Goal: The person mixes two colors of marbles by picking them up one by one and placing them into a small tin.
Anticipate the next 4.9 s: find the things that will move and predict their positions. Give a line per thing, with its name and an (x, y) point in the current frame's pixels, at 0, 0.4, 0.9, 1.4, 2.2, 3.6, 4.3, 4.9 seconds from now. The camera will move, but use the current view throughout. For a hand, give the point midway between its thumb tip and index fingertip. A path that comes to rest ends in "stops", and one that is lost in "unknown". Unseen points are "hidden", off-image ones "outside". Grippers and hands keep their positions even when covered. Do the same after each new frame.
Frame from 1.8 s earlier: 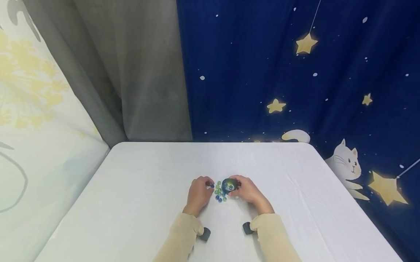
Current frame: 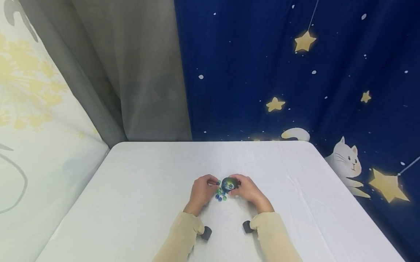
blue glass marble: (218, 183) (221, 183) (225, 185) (226, 185) hidden hidden hidden hidden

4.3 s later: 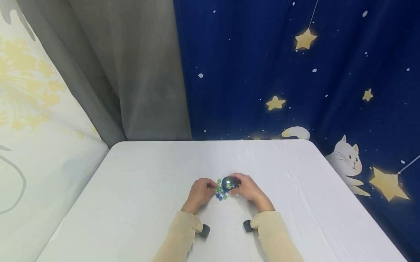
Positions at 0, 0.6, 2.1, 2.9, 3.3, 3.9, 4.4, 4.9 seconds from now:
green glass marble: (217, 189) (216, 185) (224, 184) hidden hidden hidden hidden hidden
left hand: (213, 190) (212, 187) (220, 185) (216, 189) (216, 195) stops

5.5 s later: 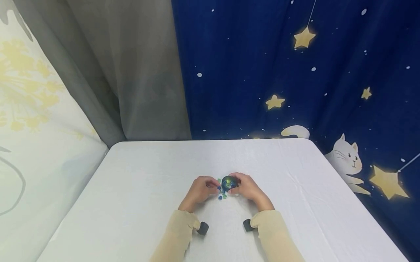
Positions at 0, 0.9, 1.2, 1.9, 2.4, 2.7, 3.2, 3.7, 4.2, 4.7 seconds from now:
left hand: (215, 189) (221, 186) (221, 185) (219, 191) (218, 195) (216, 195) (216, 198) (216, 199) (215, 197) (215, 191)

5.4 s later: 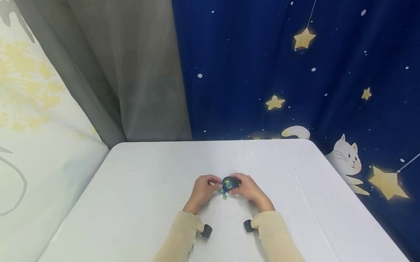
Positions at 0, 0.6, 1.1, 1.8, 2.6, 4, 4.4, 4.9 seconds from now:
green glass marble: (224, 197) (224, 197) (224, 197) (224, 197) (224, 196) (225, 189) (224, 185) (224, 184)
left hand: (217, 185) (219, 184) (221, 186) (220, 195) (221, 197) (221, 189) (221, 186) (222, 186)

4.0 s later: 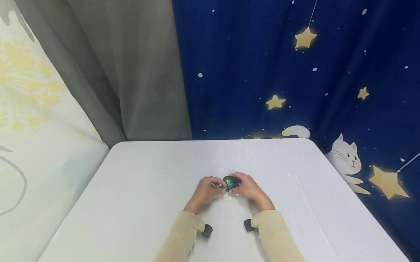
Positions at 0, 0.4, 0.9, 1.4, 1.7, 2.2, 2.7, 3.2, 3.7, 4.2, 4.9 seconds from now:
left hand: (221, 189) (221, 186) (222, 185) (220, 186) (217, 188) (216, 191) (216, 194) (215, 195) (215, 195) stops

